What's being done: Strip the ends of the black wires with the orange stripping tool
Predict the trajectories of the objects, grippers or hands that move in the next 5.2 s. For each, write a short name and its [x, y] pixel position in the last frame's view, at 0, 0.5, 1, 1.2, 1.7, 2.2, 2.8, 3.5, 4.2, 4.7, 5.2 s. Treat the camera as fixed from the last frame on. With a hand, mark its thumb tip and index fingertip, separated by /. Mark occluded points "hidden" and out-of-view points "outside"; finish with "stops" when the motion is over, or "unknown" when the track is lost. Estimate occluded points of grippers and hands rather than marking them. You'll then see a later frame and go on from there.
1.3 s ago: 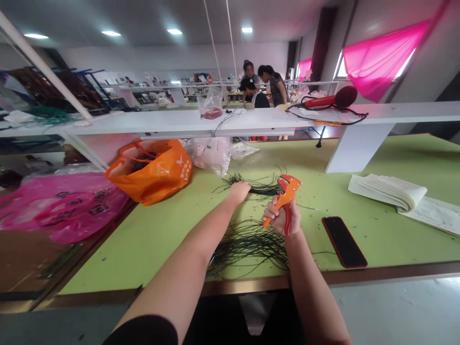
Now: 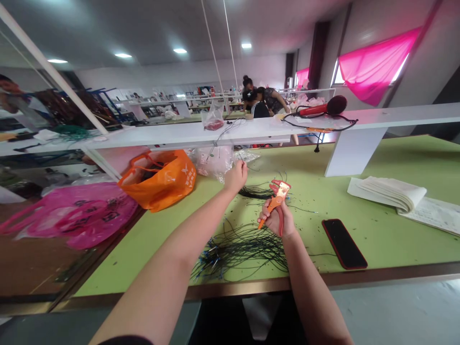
orange wire stripping tool: [278, 199] [280, 200] [270, 207] [270, 208] [270, 209] [257, 215] [255, 218] [255, 217] [252, 216] [253, 214] [258, 213]
black wire with blue tip: [246, 167] [209, 207] [198, 219] [201, 222] [186, 237] [213, 212] [211, 217] [210, 219] [210, 217] [207, 224] [214, 249]
left hand: [245, 165]/[246, 166] [203, 207]/[200, 208] [212, 219]/[208, 221] [211, 222]/[209, 225] [254, 223]/[251, 223] [235, 202]/[235, 204] [232, 204]/[234, 206] [232, 204]/[232, 207] [223, 202]/[223, 207] [228, 208]/[228, 209] [244, 218]/[247, 216]
right hand: [283, 199]/[268, 205] [273, 205]/[269, 199] [259, 217]/[258, 214] [258, 217]/[257, 217] [256, 216]/[256, 217] [259, 223]/[251, 233] [256, 225]/[252, 237] [255, 226]/[254, 237] [259, 225]/[257, 236] [247, 224]/[242, 230] [253, 220]/[246, 228]

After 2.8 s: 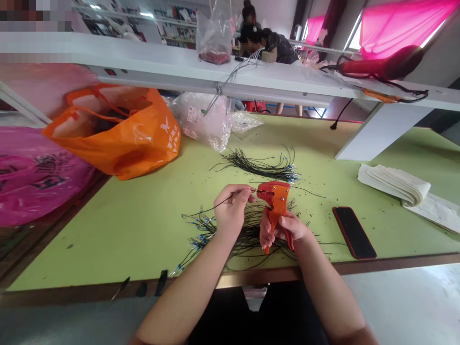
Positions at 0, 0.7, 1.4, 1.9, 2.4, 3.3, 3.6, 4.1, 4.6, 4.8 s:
orange wire stripping tool: [277, 208] [276, 207] [277, 207] [276, 204] [279, 202] [283, 204] [284, 204] [282, 205] [323, 196] [339, 200]
black wire with blue tip: [219, 204] [217, 207] [217, 204] [214, 214] [225, 248] [223, 254] [224, 253] [223, 253] [228, 220] hidden
left hand: [250, 189]/[249, 189] [250, 189]/[247, 191] [238, 186]/[233, 190] [244, 193]/[242, 194] [263, 208]/[268, 206] [266, 212]/[270, 212] [265, 211]/[271, 212] [267, 212]/[270, 213] [270, 201]/[267, 204] [291, 210]/[294, 217]
right hand: [282, 219]/[270, 230] [281, 221]/[272, 230] [291, 223]/[281, 233] [272, 218]/[259, 221] [275, 211]/[260, 217] [281, 220]/[268, 232] [280, 222]/[268, 232] [280, 222]/[275, 238] [343, 206]/[319, 214] [360, 214]/[334, 221]

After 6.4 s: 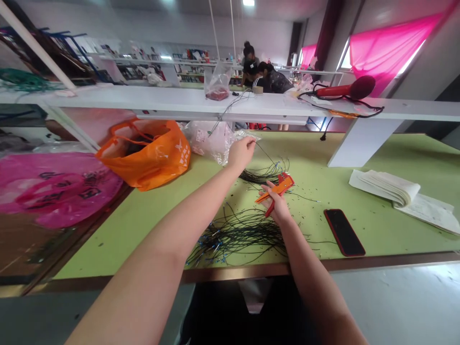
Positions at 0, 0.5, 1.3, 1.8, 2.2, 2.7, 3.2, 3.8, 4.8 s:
orange wire stripping tool: [279, 189] [286, 187] [283, 193] [286, 195] [283, 197] [278, 197] [275, 195] [257, 208] [257, 209]
black wire with blue tip: [262, 149] [250, 167] [252, 201] [264, 203] [262, 201] [224, 199] [224, 217] [207, 209] [213, 208]
left hand: [256, 146]/[258, 144] [234, 148]/[232, 148] [222, 211]/[230, 209] [259, 222]/[258, 208] [241, 209]/[244, 199] [250, 194]/[251, 196] [255, 208]/[254, 209] [231, 193]/[231, 195] [233, 195]/[233, 198]
right hand: [267, 189]/[268, 183] [279, 184]/[281, 179] [270, 193]/[271, 193] [273, 195]/[273, 194] [271, 197]/[271, 197] [264, 199]/[262, 201] [263, 199]/[262, 202] [257, 213]/[250, 226] [256, 212]/[251, 228]

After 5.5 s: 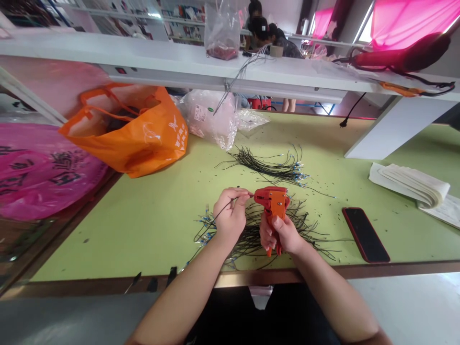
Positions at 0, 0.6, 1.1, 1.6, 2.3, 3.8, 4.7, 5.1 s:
orange wire stripping tool: [275, 211] [332, 196] [278, 205] [281, 203] [284, 204] [350, 200] [346, 199] [345, 199]
black wire with blue tip: [221, 210] [166, 198] [227, 241] [232, 249] [232, 253] hidden hidden hidden
left hand: [246, 192]/[245, 197] [201, 175]/[200, 184] [256, 202]/[260, 202] [266, 211]/[273, 209] [271, 215]/[276, 213] [294, 208]/[294, 214] [277, 174]/[274, 177] [267, 154]/[268, 159]
right hand: [275, 218]/[270, 232] [353, 197]/[322, 210] [280, 216]/[263, 218] [281, 211]/[265, 210] [283, 210]/[267, 209] [380, 203]/[346, 217] [371, 201]/[334, 210] [370, 198]/[334, 209]

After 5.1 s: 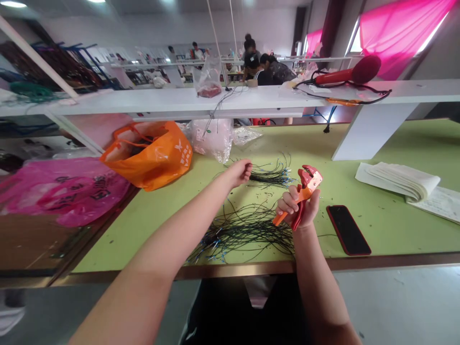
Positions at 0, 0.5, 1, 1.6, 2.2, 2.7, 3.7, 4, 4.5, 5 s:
orange wire stripping tool: [303, 192] [285, 191] [280, 193] [275, 194] [268, 197] [269, 197] [255, 206] stops
black wire with blue tip: hidden [225, 178] [228, 202] [227, 201] [202, 213] [230, 189] [220, 187] [216, 192] stops
left hand: [251, 163]/[250, 167] [214, 188]/[216, 194] [202, 217]/[205, 222] [192, 216]/[200, 214] [190, 220]/[188, 216] [250, 201]/[250, 201] [230, 188]/[230, 189] [236, 191]/[235, 191] stops
right hand: [320, 188]/[297, 201] [291, 190]/[274, 193] [277, 193]/[261, 186] [259, 195]/[260, 190] [250, 201]/[253, 198] [251, 203]/[252, 200] [256, 208]/[244, 222] stops

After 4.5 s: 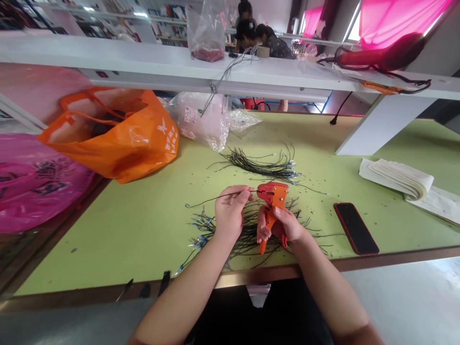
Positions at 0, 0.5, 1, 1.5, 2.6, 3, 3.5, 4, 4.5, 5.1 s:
orange wire stripping tool: [274, 207] [273, 208] [273, 207] [272, 207] [272, 208] [324, 189] [275, 203] [278, 203] stops
black wire with blue tip: [224, 196] [222, 194] [222, 194] [222, 195] [219, 191] [180, 188] [216, 238] [225, 251] [223, 248] [224, 257]
left hand: [250, 192]/[245, 191] [249, 190]/[244, 190] [249, 191]/[245, 190] [250, 190]/[245, 190] [244, 189]/[239, 190] [202, 173]/[200, 177] [248, 200]/[249, 198] [261, 207]/[268, 206] [259, 207]/[267, 203] [265, 211]/[273, 210]
right hand: [275, 208]/[263, 227] [276, 210]/[260, 226] [276, 208]/[263, 227] [275, 210]/[265, 227] [286, 213]/[263, 229] [349, 186]/[317, 198] [287, 210]/[262, 216] [288, 209]/[261, 214] [291, 204]/[261, 208] [287, 204]/[267, 201]

